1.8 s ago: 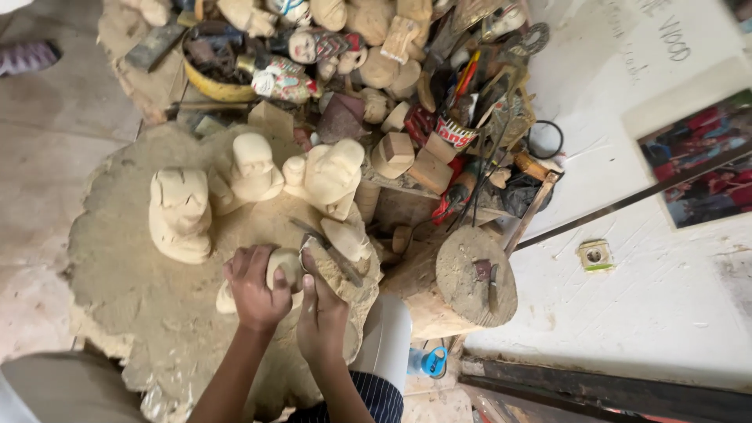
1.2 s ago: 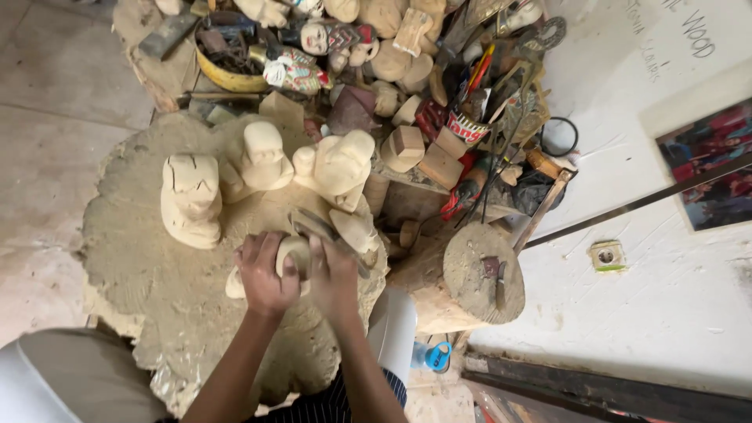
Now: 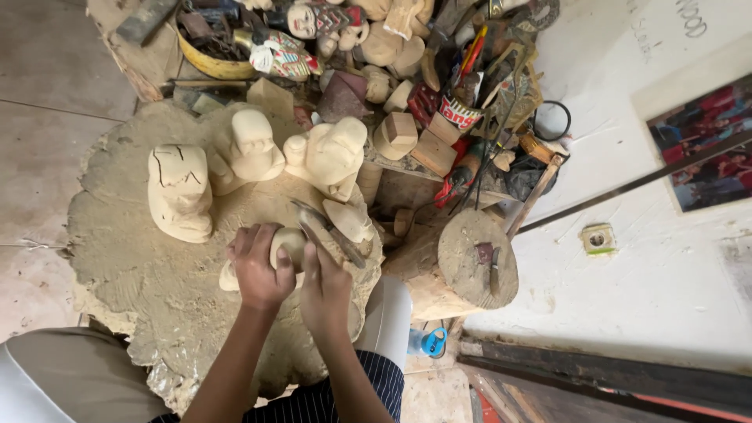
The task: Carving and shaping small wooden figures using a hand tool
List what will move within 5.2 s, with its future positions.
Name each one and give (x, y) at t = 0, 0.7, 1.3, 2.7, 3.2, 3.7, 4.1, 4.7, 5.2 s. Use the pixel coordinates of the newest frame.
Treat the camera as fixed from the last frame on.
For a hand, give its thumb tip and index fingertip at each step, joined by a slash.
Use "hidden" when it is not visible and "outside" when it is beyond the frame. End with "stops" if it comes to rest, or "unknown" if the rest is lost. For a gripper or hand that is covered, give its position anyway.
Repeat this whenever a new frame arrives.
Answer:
pale carved wooden figure: (280, 254) (279, 252) (280, 254) (285, 253) (278, 265) (266, 303) (263, 289) (243, 303) (286, 225)
dark red sandpaper piece: (314, 231) (308, 226) (302, 215) (310, 221) (341, 250) (322, 262) (339, 268) (342, 272) (334, 270)
left hand: (284, 249)/(283, 232) (284, 250)/(284, 235) (288, 250)/(285, 230) (288, 245)/(288, 229) (262, 244)/(277, 231) (222, 265)/(262, 253) (285, 273)/(285, 262) (307, 266)/(307, 231) (307, 275)/(296, 212)
right hand: (312, 247)/(295, 265) (309, 248)/(303, 237) (308, 230)/(293, 243) (315, 238)/(306, 240) (365, 247)/(355, 247) (342, 256)/(335, 254) (357, 265)/(351, 262) (361, 270)/(356, 268) (353, 268)/(349, 265)

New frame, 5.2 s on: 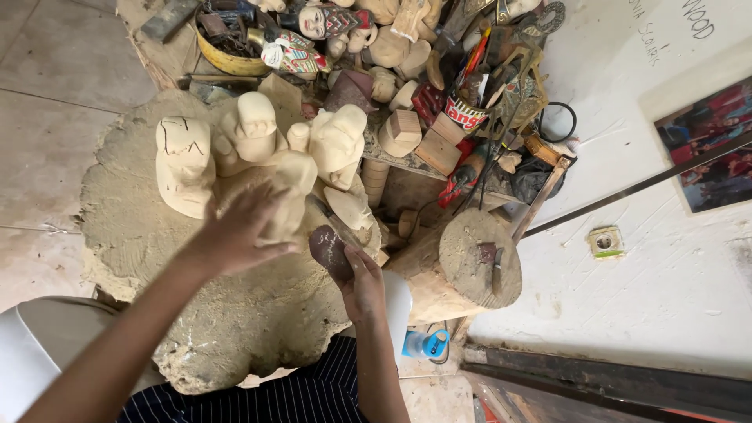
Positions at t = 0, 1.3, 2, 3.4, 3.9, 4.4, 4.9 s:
pale carved wooden figure: (280, 194) (281, 217) (265, 248) (267, 235) (266, 234) (268, 232) (272, 232)
dark red sandpaper piece: (330, 251) (353, 256) (332, 240) (291, 202) (294, 202) (297, 212) (300, 206)
left hand: (300, 247)/(293, 188) (269, 250)/(253, 209) (252, 287)/(233, 246) (255, 231)/(277, 215) stops
right hand: (349, 250)/(345, 247) (374, 256)/(370, 253) (348, 237)/(343, 236) (297, 219)/(284, 198) (301, 233)/(288, 211) (295, 246)/(289, 218) (304, 234)/(293, 210)

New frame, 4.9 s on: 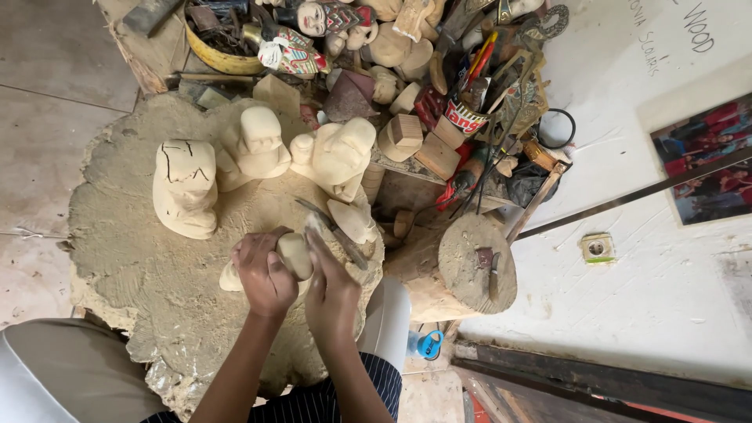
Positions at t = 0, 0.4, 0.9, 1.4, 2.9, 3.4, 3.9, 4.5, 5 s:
right hand: (322, 261)/(311, 236) (321, 255)/(312, 232) (315, 239)/(307, 222) (322, 268)/(310, 244) (323, 237)/(317, 222) (323, 253)/(314, 231) (318, 261)/(317, 236) (325, 239)/(317, 224) (324, 237)/(318, 224)

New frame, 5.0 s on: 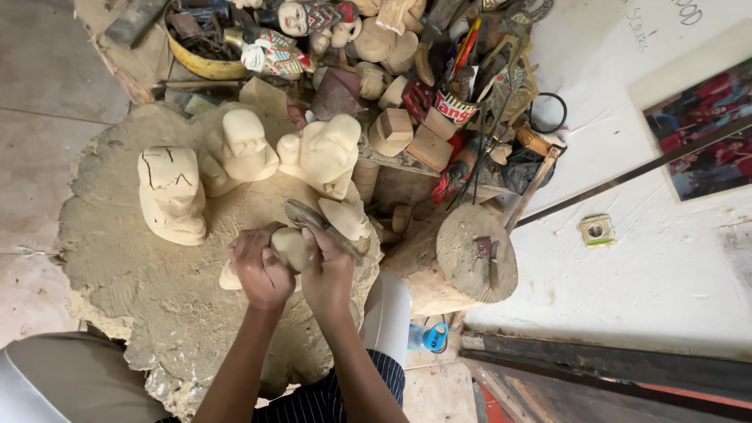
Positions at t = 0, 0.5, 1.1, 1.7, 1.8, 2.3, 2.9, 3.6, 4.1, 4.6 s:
pale carved wooden figure: (284, 250) (284, 251) (280, 252) (282, 252) (278, 257) (277, 262) (269, 264) (282, 244) (280, 209) (276, 203)
dark red sandpaper piece: (304, 216) (308, 223) (308, 236) (321, 231) (332, 239) (331, 253) (334, 258) (346, 280) (349, 289) (348, 297)
left hand: (263, 250)/(282, 228) (264, 251)/(283, 226) (263, 254)/(284, 228) (265, 240)/(285, 226) (261, 236)/(287, 226) (309, 251)/(304, 243) (258, 193)/(283, 191) (307, 252)/(266, 215) (302, 218)/(260, 187) (300, 221)/(259, 188)
right hand: (310, 234)/(303, 221) (308, 244)/(297, 225) (310, 266)/(306, 245) (342, 231)/(335, 226) (351, 238)/(344, 232) (348, 254)/(344, 250) (360, 257)/(351, 256) (363, 266)/(368, 260) (369, 266)/(375, 252) (361, 277)/(363, 262)

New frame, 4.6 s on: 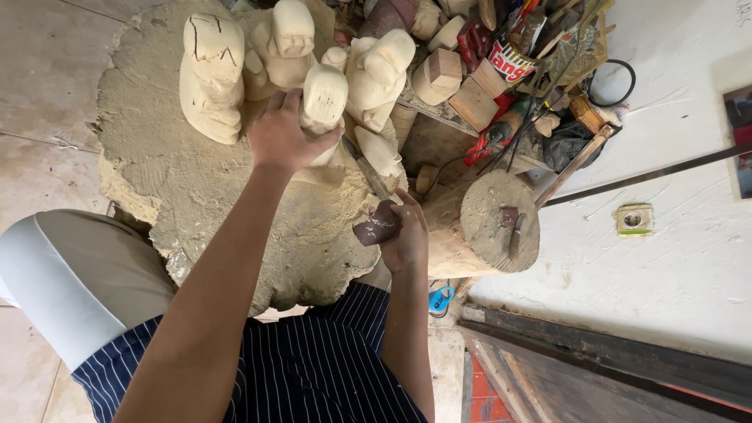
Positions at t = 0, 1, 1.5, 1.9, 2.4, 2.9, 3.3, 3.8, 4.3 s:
pale carved wooden figure: (320, 114) (321, 122) (314, 148) (304, 152) (313, 140) (320, 136) (317, 132) (324, 126) (332, 141)
dark red sandpaper piece: (377, 224) (366, 209) (348, 170) (334, 151) (331, 132) (334, 131) (333, 139) (344, 124) (374, 146)
left hand: (341, 137)/(304, 96) (342, 136)/(302, 96) (330, 164)/(285, 124) (313, 122)/(299, 82) (302, 84)/(322, 105) (309, 85)/(326, 104) (303, 75)/(321, 94) (309, 74)/(333, 95) (309, 71)/(347, 84)
right hand: (394, 207)/(398, 193) (373, 197)/(375, 191) (361, 156)/(363, 147) (329, 157)/(325, 147) (333, 145)/(333, 135) (338, 145)/(339, 136) (330, 158)/(330, 144) (343, 138)/(342, 128) (379, 150)/(381, 147)

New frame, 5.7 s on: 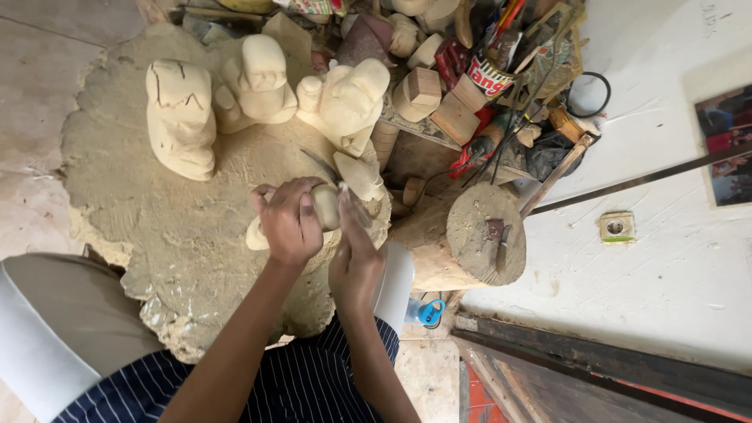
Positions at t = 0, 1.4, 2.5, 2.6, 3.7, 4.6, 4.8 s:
dark red sandpaper piece: (343, 193) (347, 196) (346, 199) (345, 197) (338, 186) (338, 196) (326, 174)
right hand: (353, 225)/(341, 195) (350, 228)/(342, 203) (356, 237)/(342, 203) (356, 232)/(340, 200) (356, 222)/(334, 190) (360, 244)/(334, 202) (355, 207)/(328, 177)

